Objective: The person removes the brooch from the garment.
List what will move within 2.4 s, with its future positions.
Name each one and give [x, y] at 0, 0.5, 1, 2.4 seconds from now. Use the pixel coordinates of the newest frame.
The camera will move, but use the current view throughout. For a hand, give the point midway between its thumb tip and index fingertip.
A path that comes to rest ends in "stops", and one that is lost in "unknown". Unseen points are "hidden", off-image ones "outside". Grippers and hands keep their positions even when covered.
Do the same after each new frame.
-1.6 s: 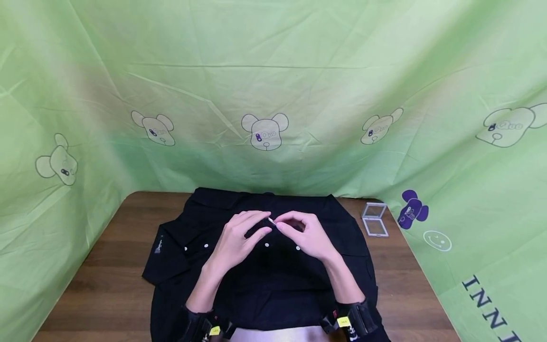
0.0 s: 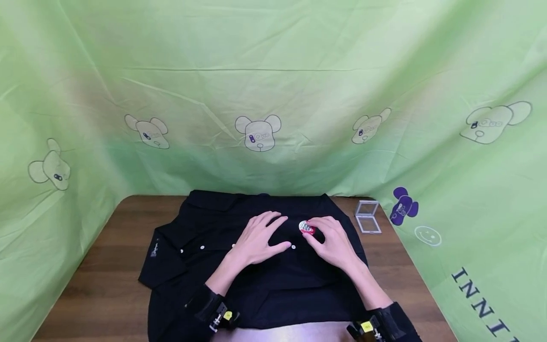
red and white brooch: [306, 228] [332, 230] [356, 233] [369, 223]
left hand: [293, 233] [319, 241] [336, 247] [349, 256]
right hand: [311, 232] [338, 234] [362, 235] [375, 223]

